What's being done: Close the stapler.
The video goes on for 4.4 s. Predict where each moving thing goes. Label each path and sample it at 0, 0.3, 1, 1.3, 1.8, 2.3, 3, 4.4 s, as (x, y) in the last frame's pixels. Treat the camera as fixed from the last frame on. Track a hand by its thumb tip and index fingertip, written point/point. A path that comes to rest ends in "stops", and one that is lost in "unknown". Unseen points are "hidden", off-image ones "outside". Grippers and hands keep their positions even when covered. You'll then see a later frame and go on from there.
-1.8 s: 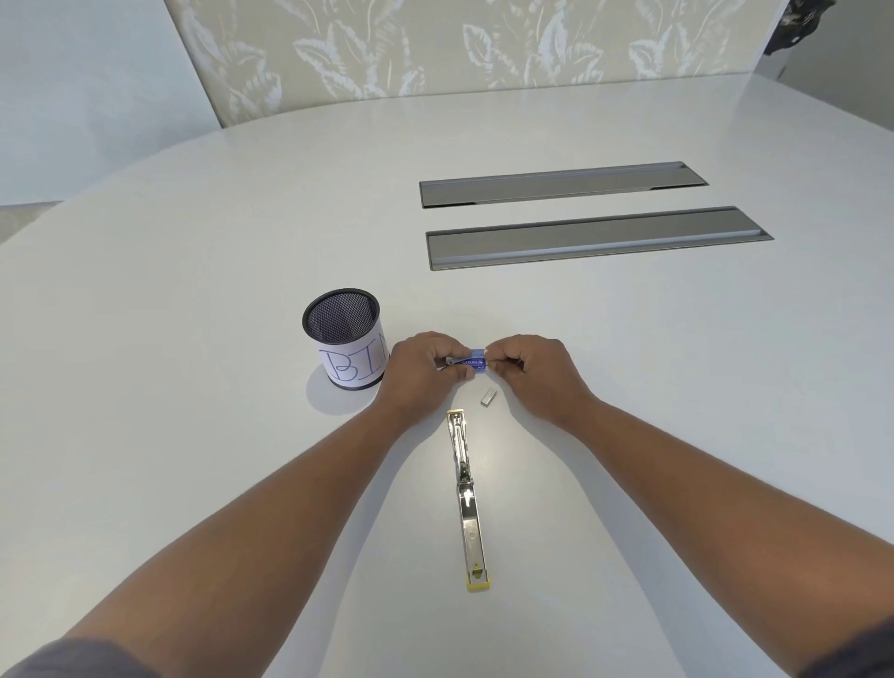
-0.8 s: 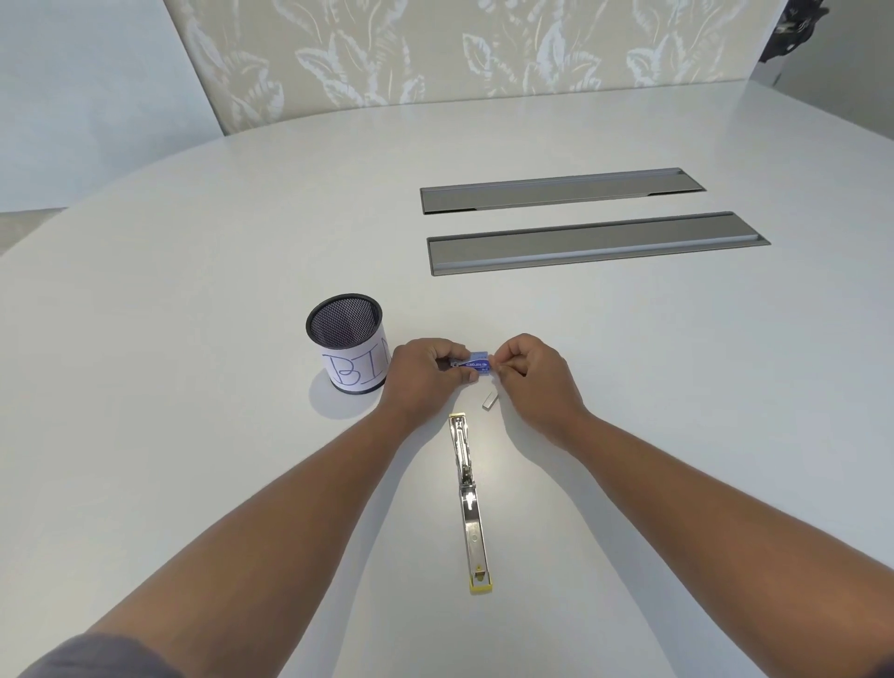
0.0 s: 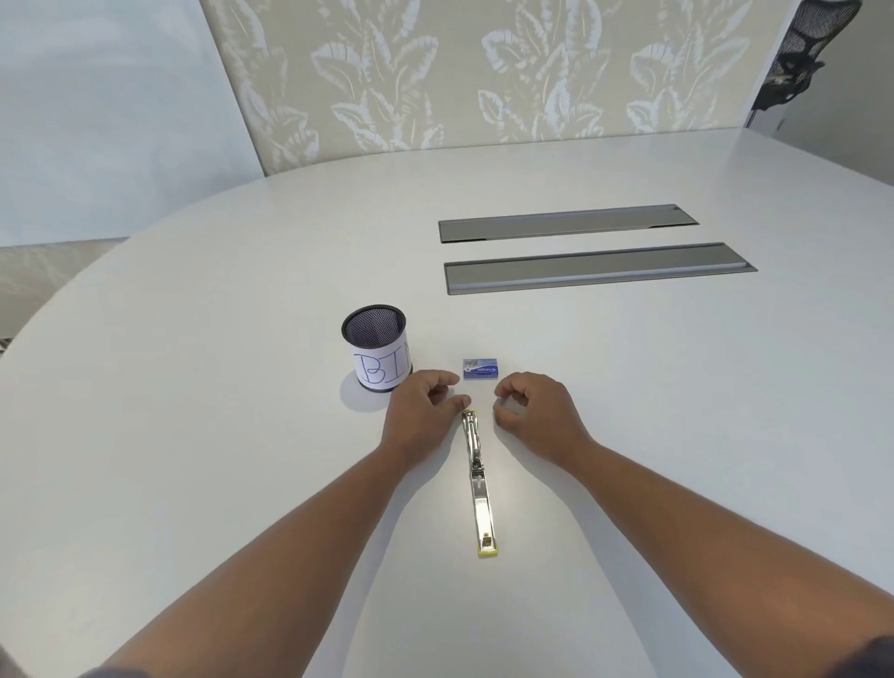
short strip of staples: (498, 394) (497, 392) (492, 417) (482, 449) hidden hidden hidden hidden
left hand: (467, 400)/(458, 383) (461, 390)/(464, 391) (464, 406)/(466, 395) (462, 418)/(464, 409) (464, 426)/(472, 420) (469, 434)/(474, 430) (467, 441)/(469, 430) (469, 430)/(472, 412)
right hand: (500, 411)/(498, 401) (494, 401)/(497, 392) (493, 424)/(487, 424) (475, 459)/(475, 450) (479, 460)/(473, 451) (479, 461)/(475, 453) (478, 460)/(474, 453) (475, 454)/(473, 445)

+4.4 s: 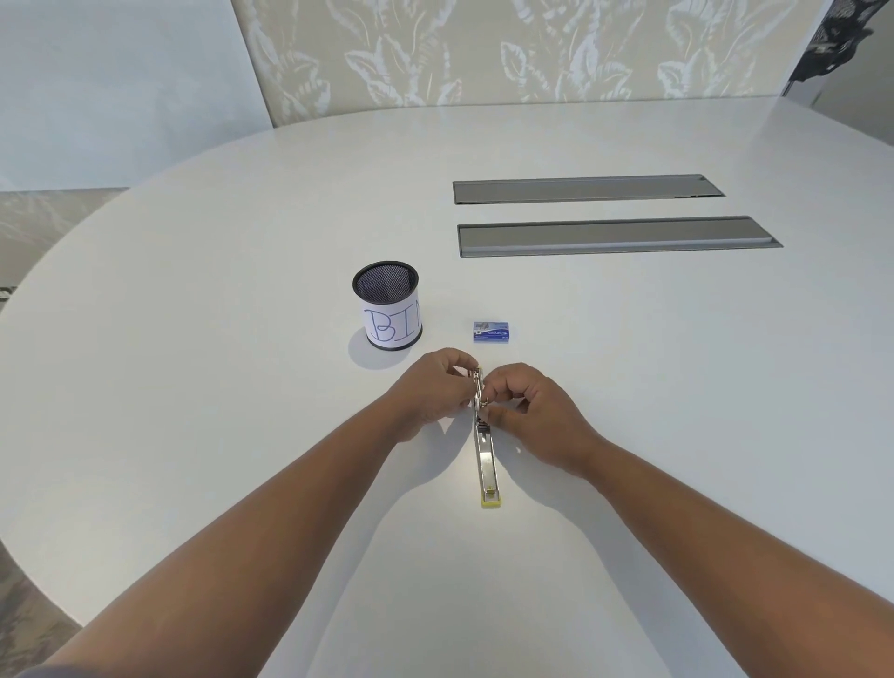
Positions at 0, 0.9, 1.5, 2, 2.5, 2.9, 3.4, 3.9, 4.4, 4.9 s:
metal stapler with yellow ends: (483, 435) (490, 424) (492, 424) (492, 428) (498, 436) (501, 437) (501, 437) (488, 394) (505, 397) (509, 422)
left hand: (478, 390)/(482, 373) (483, 402)/(486, 368) (476, 373)/(473, 362) (477, 381)/(472, 361) (479, 377)/(471, 362) (485, 380)/(477, 365) (487, 378)/(481, 365) (454, 347)/(440, 334) (507, 372)/(513, 363) (522, 394)/(530, 389)
right hand: (484, 414)/(482, 404) (484, 393)/(488, 386) (483, 401)/(489, 394) (480, 394)/(485, 390) (482, 392)/(492, 359) (486, 394)/(486, 371) (488, 388)/(488, 374) (490, 409)/(504, 399) (504, 344)/(502, 359) (493, 351)/(482, 368)

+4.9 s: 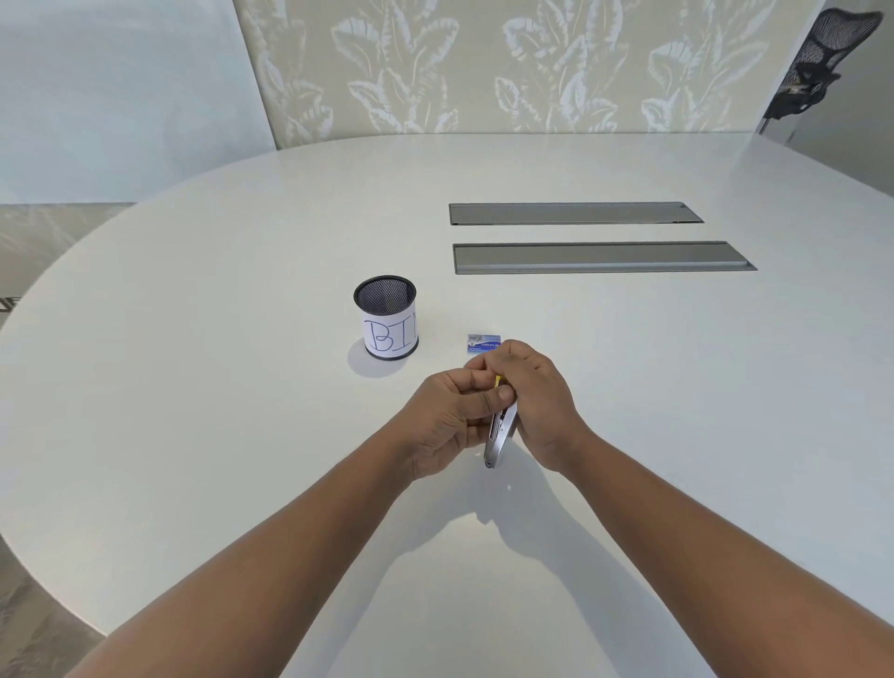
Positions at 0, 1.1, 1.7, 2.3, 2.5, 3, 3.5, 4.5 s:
metal stapler with yellow ends: (500, 424) (504, 428) (504, 404) (516, 407) (508, 407) (487, 387) (484, 403) (487, 405)
left hand: (513, 398)/(520, 395) (519, 400)/(519, 400) (493, 357)/(484, 359) (530, 395)/(528, 374) (515, 387)/(513, 369) (473, 395)/(476, 364) (460, 423)/(463, 379) (464, 426)/(459, 384)
right hand: (486, 358)/(476, 374) (493, 370)/(495, 392) (533, 337)/(466, 370) (523, 345)/(487, 385) (512, 346)/(470, 384) (483, 415)/(473, 381) (507, 415)/(495, 393) (513, 413)/(501, 398)

